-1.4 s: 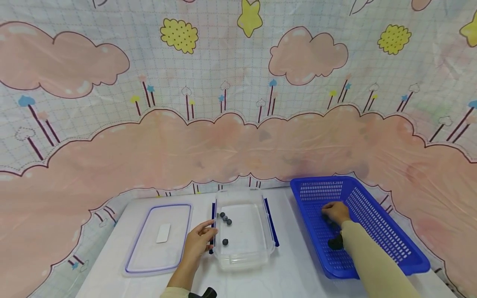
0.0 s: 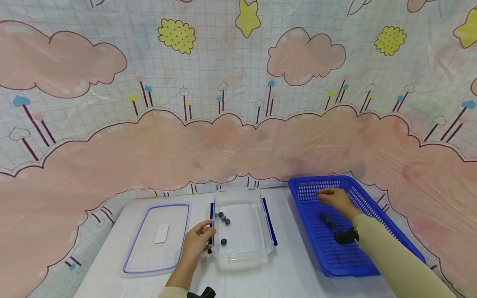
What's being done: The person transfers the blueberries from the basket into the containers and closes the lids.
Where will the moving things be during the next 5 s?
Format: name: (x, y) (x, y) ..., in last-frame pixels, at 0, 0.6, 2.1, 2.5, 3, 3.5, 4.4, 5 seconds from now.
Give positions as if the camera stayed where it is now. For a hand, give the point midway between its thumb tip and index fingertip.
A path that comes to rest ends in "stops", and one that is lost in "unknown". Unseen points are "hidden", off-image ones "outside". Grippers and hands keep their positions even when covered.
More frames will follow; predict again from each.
blueberry: (319, 195) (300, 192) (243, 199) (237, 204) (236, 215) (228, 237) stops
right hand: (312, 195) (293, 193) (237, 198) (231, 204) (231, 215) (236, 201) (320, 200) (318, 214)

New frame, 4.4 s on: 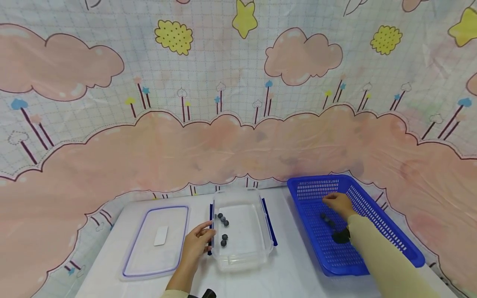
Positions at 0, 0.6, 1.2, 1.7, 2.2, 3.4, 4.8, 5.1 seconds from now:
blueberry: (323, 215) (323, 215) (322, 215) (322, 207) (319, 197) (303, 195) (265, 196) (258, 197)
right hand: (319, 200) (317, 214) (317, 214) (317, 205) (312, 194) (297, 192) (260, 194) (253, 195)

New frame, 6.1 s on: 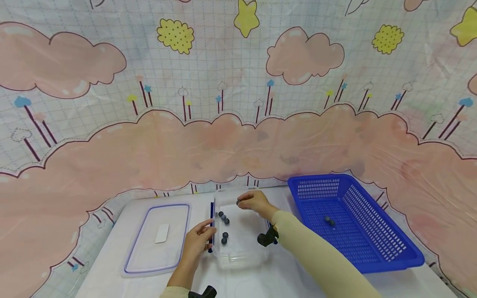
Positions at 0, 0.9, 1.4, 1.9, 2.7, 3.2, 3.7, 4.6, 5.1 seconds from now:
blueberry: (238, 202) (234, 215) (229, 220) stops
blueberry: (327, 219) (327, 219) (327, 219) (327, 219) (327, 219) (327, 219) (326, 217) (325, 202) (318, 197)
right hand: (233, 202) (229, 215) (233, 202) (285, 182) (321, 208) (322, 214) (321, 215) (320, 200) (312, 196)

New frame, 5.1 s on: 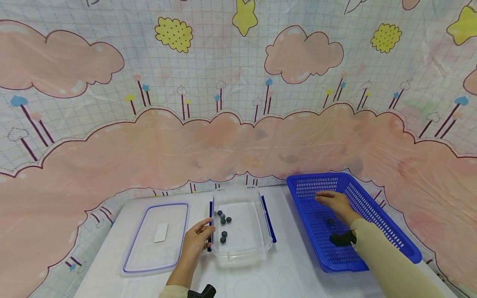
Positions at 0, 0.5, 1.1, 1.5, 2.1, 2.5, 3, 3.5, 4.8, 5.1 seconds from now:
blueberry: (317, 197) (306, 198) (295, 196) (283, 194) (267, 194) (257, 197) (242, 200) (236, 203) (231, 214) (224, 212)
right hand: (311, 196) (300, 196) (290, 194) (277, 193) (263, 193) (252, 196) (238, 200) (231, 203) (227, 214) (226, 212)

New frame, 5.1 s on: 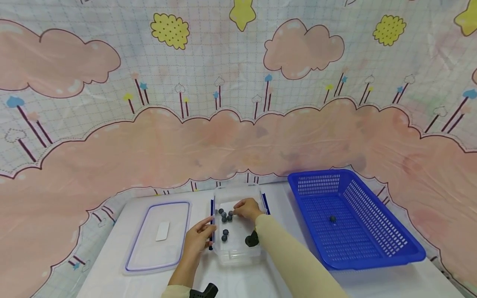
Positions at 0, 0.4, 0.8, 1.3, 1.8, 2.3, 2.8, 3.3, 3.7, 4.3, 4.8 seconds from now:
blueberry: (332, 219) (332, 219) (332, 219) (332, 219) (332, 219) (332, 218) (326, 209) (318, 203) (310, 200) (288, 198) (268, 200)
right hand: (228, 210) (248, 186) (311, 183) (325, 208) (326, 216) (325, 218) (320, 209) (312, 203) (303, 200) (281, 198) (263, 200)

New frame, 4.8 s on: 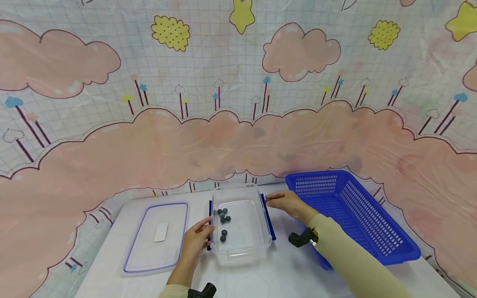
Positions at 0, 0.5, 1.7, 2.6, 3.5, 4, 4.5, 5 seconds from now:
blueberry: (266, 200) (250, 200) (232, 207) (228, 214) stops
right hand: (261, 200) (245, 201) (227, 206) (229, 197) (252, 190) (217, 174) unknown

